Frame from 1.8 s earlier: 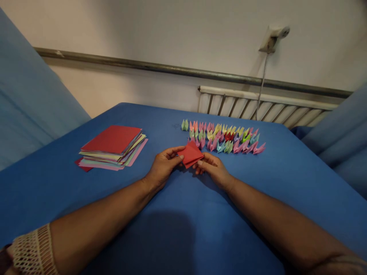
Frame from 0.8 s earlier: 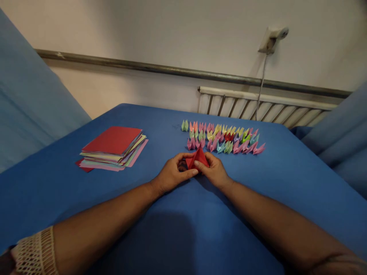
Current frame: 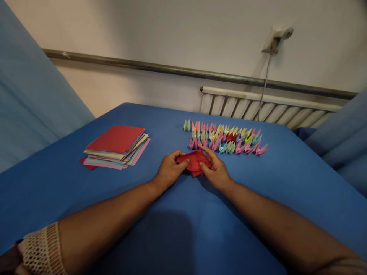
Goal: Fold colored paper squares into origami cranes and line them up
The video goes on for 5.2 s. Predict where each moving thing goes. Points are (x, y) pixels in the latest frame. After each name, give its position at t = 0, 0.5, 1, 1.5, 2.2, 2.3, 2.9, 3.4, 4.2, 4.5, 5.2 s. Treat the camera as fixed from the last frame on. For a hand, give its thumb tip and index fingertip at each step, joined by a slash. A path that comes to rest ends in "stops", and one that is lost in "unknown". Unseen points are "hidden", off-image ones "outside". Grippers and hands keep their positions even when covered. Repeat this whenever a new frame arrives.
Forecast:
left hand: (190, 160)/(188, 161) (188, 161)/(188, 160) (191, 160)/(190, 161) (196, 167)/(193, 157) (195, 162)/(190, 163) (195, 162)/(190, 163) (191, 156)/(187, 158) (190, 163)/(191, 154) (190, 160)/(187, 153) (194, 161)/(196, 159) (187, 153)/(187, 154)
right hand: (199, 164)/(199, 147) (201, 163)/(194, 156) (201, 163)/(196, 162) (201, 159)/(201, 160) (200, 161)/(202, 154) (200, 162)/(202, 155) (198, 164)/(200, 155) (198, 165)/(199, 157) (198, 164)/(199, 156) (197, 167)/(197, 158) (193, 172)/(193, 172)

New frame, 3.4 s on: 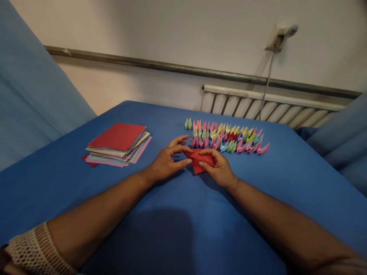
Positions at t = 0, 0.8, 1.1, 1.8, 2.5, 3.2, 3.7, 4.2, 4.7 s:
red origami paper: (198, 160) (196, 161) (194, 162) (189, 159) (185, 173) (193, 170) stops
left hand: (191, 161)/(192, 152) (191, 158)/(188, 151) (195, 159)/(197, 157) (188, 151)/(188, 152) (192, 170)/(193, 157) (198, 173)/(196, 170) (196, 170)/(191, 172) stops
right hand: (199, 163)/(200, 155) (199, 162)/(200, 155) (198, 165)/(198, 156) (194, 170)/(194, 170) (199, 163)/(203, 168) (213, 172)/(205, 169) (208, 177)/(200, 173) stops

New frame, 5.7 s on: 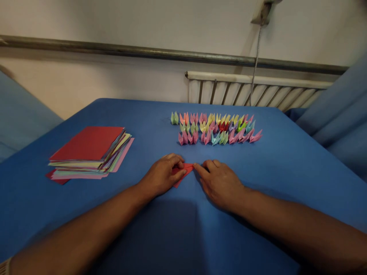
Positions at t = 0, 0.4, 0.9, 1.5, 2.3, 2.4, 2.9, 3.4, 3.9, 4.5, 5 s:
red origami paper: (183, 172) (184, 173) (184, 173) (184, 174) (180, 173) (180, 173) (175, 175) (177, 170) (178, 165) (181, 167) (178, 170)
right hand: (202, 179)/(196, 168) (201, 179)/(199, 169) (201, 179)/(198, 166) (198, 180)/(192, 163) (200, 174)/(199, 156) (201, 173)/(198, 156) (182, 173)/(172, 164) (188, 166)/(178, 156) (187, 161)/(186, 154) (184, 162)/(190, 166) (180, 170)/(187, 175)

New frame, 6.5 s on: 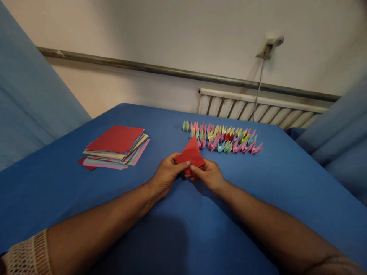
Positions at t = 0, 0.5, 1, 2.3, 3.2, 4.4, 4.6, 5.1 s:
red origami paper: (192, 156) (187, 163) (195, 169) (197, 169) (193, 174) stops
left hand: (191, 162)/(188, 158) (185, 160)/(181, 151) (191, 179)/(197, 174) (192, 177)/(195, 177) (195, 187)/(192, 181) (189, 187)/(186, 187) (188, 187)/(185, 187) (189, 183)/(184, 185)
right hand: (189, 166)/(189, 164) (190, 168)/(196, 169) (201, 168)/(201, 166) (204, 168)/(198, 162) (202, 182)/(195, 179) (194, 176)/(191, 178) (193, 177)/(193, 178) (190, 173)/(188, 167)

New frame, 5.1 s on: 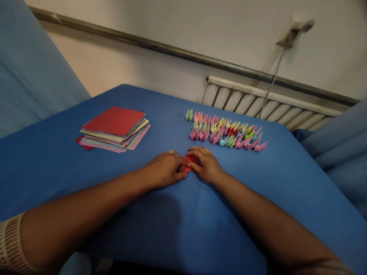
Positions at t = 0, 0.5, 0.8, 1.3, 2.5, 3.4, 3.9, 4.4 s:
red origami paper: (189, 163) (185, 161) (186, 167) (185, 169) stops
left hand: (186, 174)/(181, 175) (182, 164)/(180, 165) (179, 163)/(182, 162) (177, 163)/(180, 159) (178, 163)/(183, 162) (177, 156)/(176, 154) (182, 156)/(181, 151) (183, 159)/(187, 156)
right hand: (187, 163)/(186, 157) (191, 160)/(189, 157) (192, 172)/(194, 176) (191, 173)/(184, 170) (189, 177)/(181, 172) (189, 181)/(182, 172) (188, 179)/(181, 172) (188, 172)/(181, 165)

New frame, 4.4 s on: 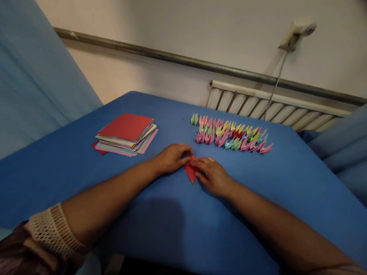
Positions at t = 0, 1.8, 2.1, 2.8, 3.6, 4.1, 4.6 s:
red origami paper: (191, 170) (192, 167) (191, 167) (192, 166) (192, 168) (195, 148) (196, 156)
left hand: (191, 161)/(195, 159) (188, 161)/(185, 162) unknown
right hand: (196, 174)/(189, 167) (198, 163)/(198, 164) (200, 168)/(193, 166) (201, 172)/(195, 169) (201, 162)/(197, 161) (200, 157)/(200, 151) (202, 153)/(204, 157)

